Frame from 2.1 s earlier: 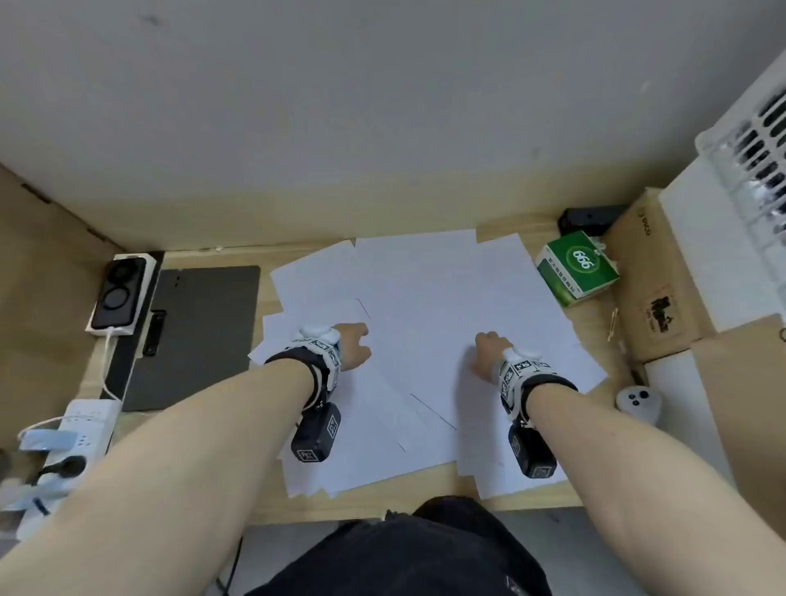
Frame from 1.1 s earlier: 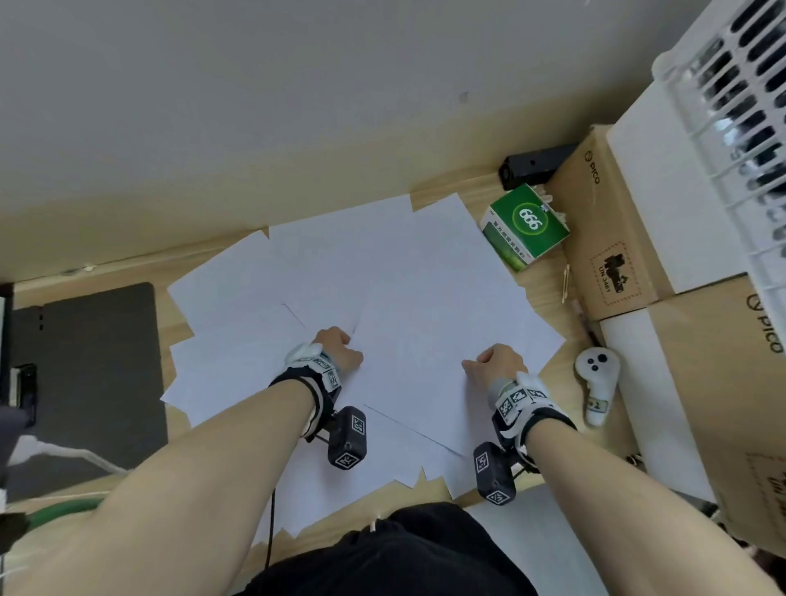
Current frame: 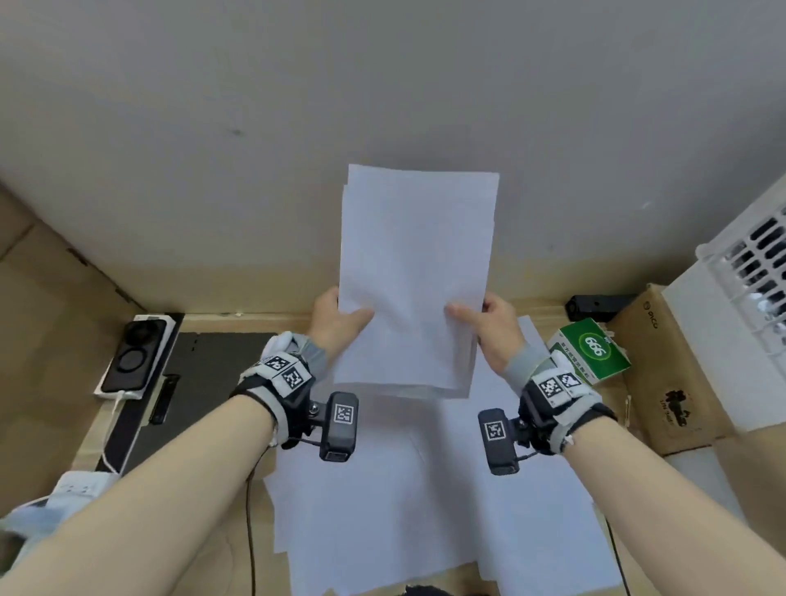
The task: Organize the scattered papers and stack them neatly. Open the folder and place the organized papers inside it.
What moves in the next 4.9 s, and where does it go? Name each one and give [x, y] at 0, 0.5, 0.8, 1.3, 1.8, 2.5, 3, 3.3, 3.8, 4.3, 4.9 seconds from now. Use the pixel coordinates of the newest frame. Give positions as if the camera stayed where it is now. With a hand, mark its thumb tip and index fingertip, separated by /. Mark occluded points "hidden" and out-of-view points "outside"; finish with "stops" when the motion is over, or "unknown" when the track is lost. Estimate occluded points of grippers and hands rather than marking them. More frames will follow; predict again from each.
dark gray clip folder: [206, 379] [206, 379] [206, 379] [206, 379] [206, 379] [206, 379] [208, 396] [175, 345] [107, 364] stops
stack of white paper: [415, 283] [398, 362] [400, 370] [402, 389] [358, 410] [315, 424] [320, 425] [292, 405] [220, 380] [197, 320] [228, 380]
left hand: [373, 310]/[368, 296] [369, 362]/[367, 341] [370, 362]/[367, 345] [366, 408]/[362, 405] [314, 425]/[309, 430] [256, 459]/[238, 411] [256, 438]/[243, 387] [178, 412]/[178, 351] [31, 410]/[32, 366] [143, 344]/[139, 315] [174, 414]/[195, 382]
right hand: [448, 309]/[452, 298] [423, 356]/[428, 336] [430, 359]/[432, 339] [429, 408]/[432, 399] [387, 412]/[387, 405] [347, 437]/[352, 438] [355, 437]/[360, 435] [326, 414]/[333, 411] [256, 382]/[265, 375] [234, 336]/[244, 330] [251, 381]/[253, 378]

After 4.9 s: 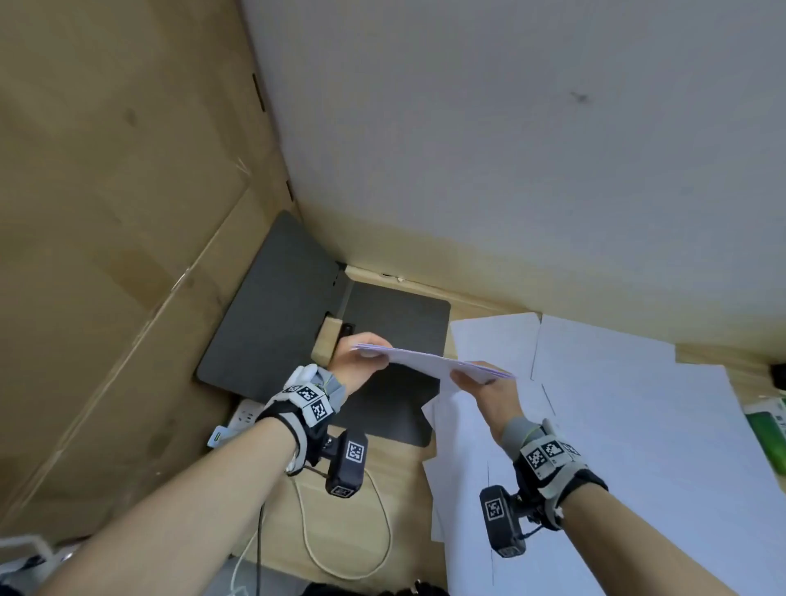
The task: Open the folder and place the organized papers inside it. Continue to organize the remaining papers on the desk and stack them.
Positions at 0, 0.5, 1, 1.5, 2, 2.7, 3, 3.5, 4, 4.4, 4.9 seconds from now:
stack of white paper: [430, 364] [415, 357] [411, 360] [400, 359] [393, 359] stops
left hand: [357, 377]/[377, 349] [340, 362]/[334, 355] [351, 338]/[344, 343] [345, 336]/[341, 337] [347, 336]/[342, 335] [347, 346]/[345, 347] [351, 342]/[349, 339] [455, 389]/[450, 381] [530, 467]/[521, 446] [544, 501]/[537, 471] [512, 480]/[507, 474]
right hand: [453, 371]/[457, 370] [437, 368]/[443, 365] [432, 362]/[438, 360] [420, 358]/[430, 356] [413, 358]/[423, 360] [413, 360]/[423, 363] [440, 369]/[445, 363] [573, 493]/[575, 481] [682, 534]/[684, 526] [650, 487]/[670, 471] [652, 491]/[686, 474]

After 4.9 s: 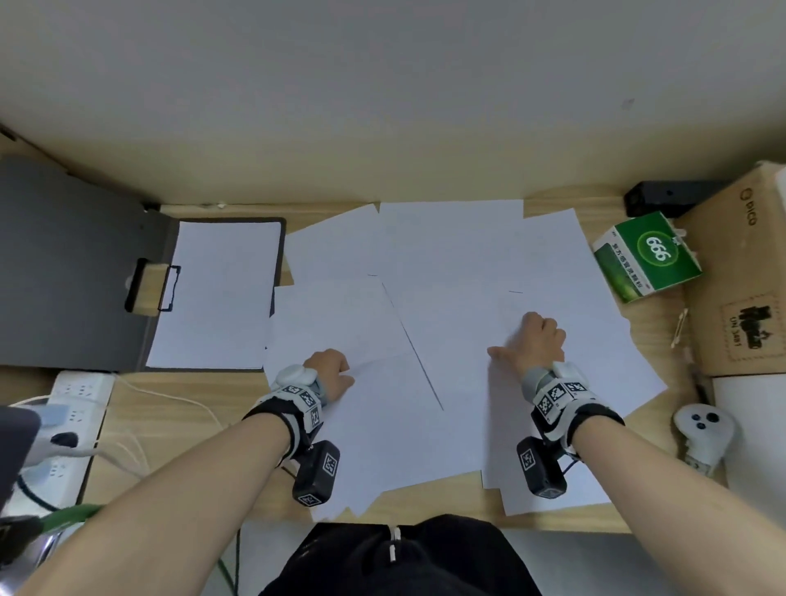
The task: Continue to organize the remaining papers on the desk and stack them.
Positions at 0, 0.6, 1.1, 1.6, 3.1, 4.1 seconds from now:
stack of white paper: [454, 338] [455, 334] [438, 327] [362, 363] [406, 247] [414, 256]
left hand: [349, 378]/[343, 374] [341, 386]/[329, 337] [324, 359]/[309, 340] [318, 371]/[300, 368] [348, 257]/[344, 242] [337, 271]/[349, 253]
right hand: [491, 351]/[525, 327] [501, 370]/[516, 354] [480, 376]/[495, 388] [417, 412]/[423, 412] [452, 278]/[456, 268] [455, 283]/[460, 266]

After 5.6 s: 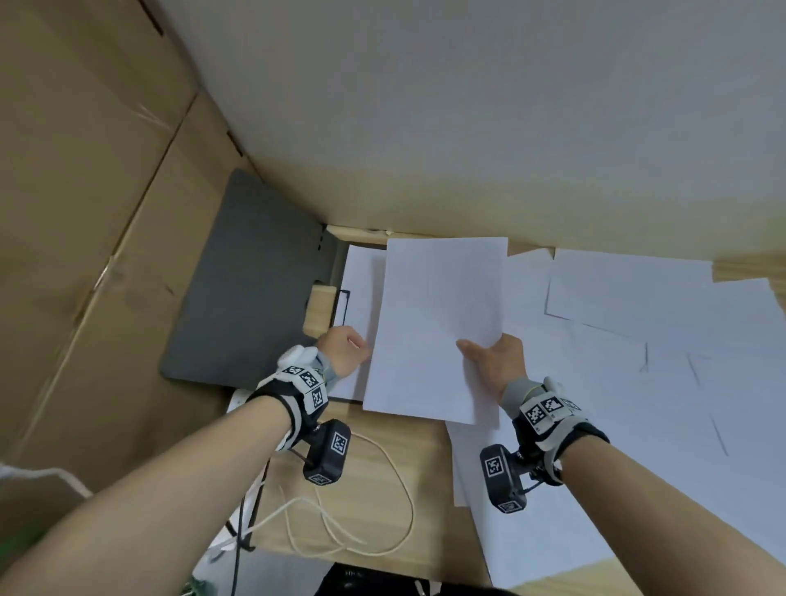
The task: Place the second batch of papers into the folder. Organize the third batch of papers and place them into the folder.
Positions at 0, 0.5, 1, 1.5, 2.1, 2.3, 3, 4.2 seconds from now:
stack of white paper: [438, 328] [406, 322] [390, 322] [395, 326] stops
stack of white paper: hidden hidden hidden hidden [539, 479] [565, 486] [554, 451] [570, 423]
left hand: [366, 351]/[365, 349] [349, 310]/[331, 316] [343, 311]/[332, 320] [350, 312]/[334, 296] [481, 423]/[473, 393] [496, 431]/[484, 416] [462, 442]/[467, 453] [498, 412]/[477, 376]
right hand: [461, 342]/[470, 338] [427, 333]/[439, 333] [410, 330]/[425, 329] [474, 358]/[474, 356] [600, 450]/[612, 431] [621, 454]/[635, 437] [603, 431]/[608, 425] [629, 404]/[617, 388]

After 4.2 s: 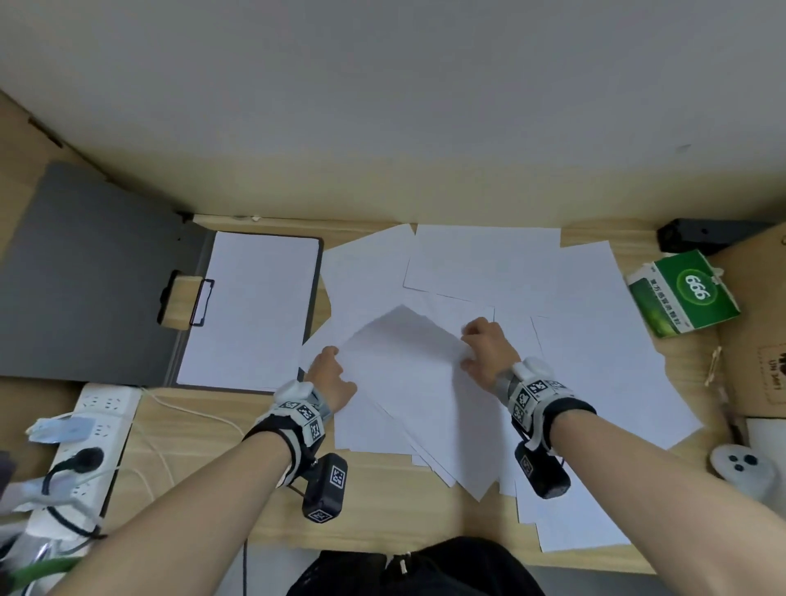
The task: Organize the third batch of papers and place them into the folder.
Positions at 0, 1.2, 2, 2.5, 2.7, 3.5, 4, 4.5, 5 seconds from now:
stack of white paper: [418, 387] [402, 395] [387, 406] [410, 312] [423, 265] [408, 318] [402, 329] [358, 315] [309, 295]
left hand: [348, 382]/[334, 351] [348, 404]/[326, 377] [338, 417]/[339, 413] [350, 338]/[342, 315] [357, 295]/[340, 273] [355, 327]/[355, 305] [359, 349]/[355, 329] [309, 348]/[308, 325] [267, 309]/[272, 297]
right hand: [470, 364]/[464, 351] [433, 397]/[451, 379] [428, 418]/[432, 411] [454, 353]/[457, 333] [456, 329]/[459, 309] [450, 330]/[454, 301] [435, 337]/[441, 316] [397, 322]/[395, 311] [332, 303]/[339, 298]

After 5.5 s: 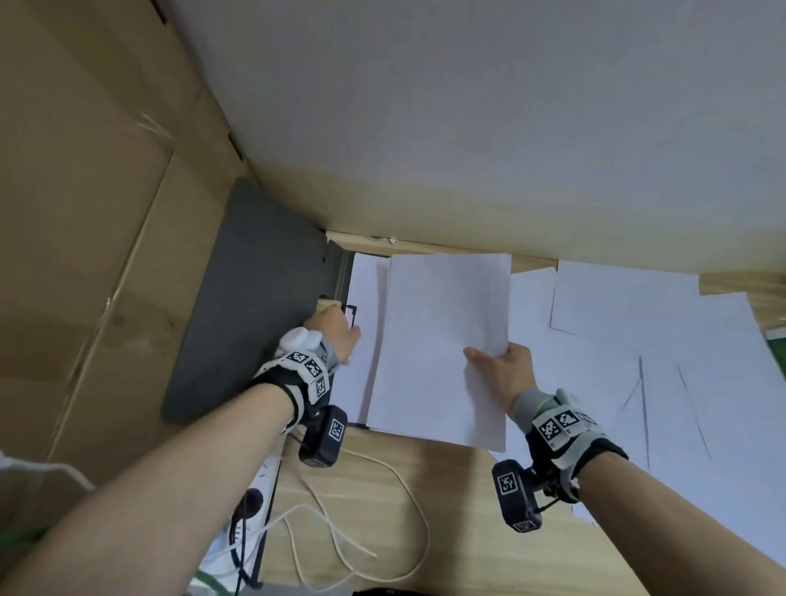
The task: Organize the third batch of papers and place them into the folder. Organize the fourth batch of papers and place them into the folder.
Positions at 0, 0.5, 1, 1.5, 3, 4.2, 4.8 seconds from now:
stack of white paper: [442, 348] [416, 341] [399, 343] [410, 337] stops
stack of white paper: hidden hidden hidden [693, 400] [775, 386] outside outside
left hand: [353, 328]/[345, 340] [347, 330]/[338, 342] [348, 328]/[340, 334] [387, 314]/[378, 305] [616, 353]/[626, 338] [662, 351]/[657, 350] [654, 454]/[666, 464]
right hand: [468, 349]/[476, 355] [441, 340]/[449, 345] [421, 343]/[434, 344] [521, 382]/[522, 372] [778, 412]/outside outside [775, 526]/outside

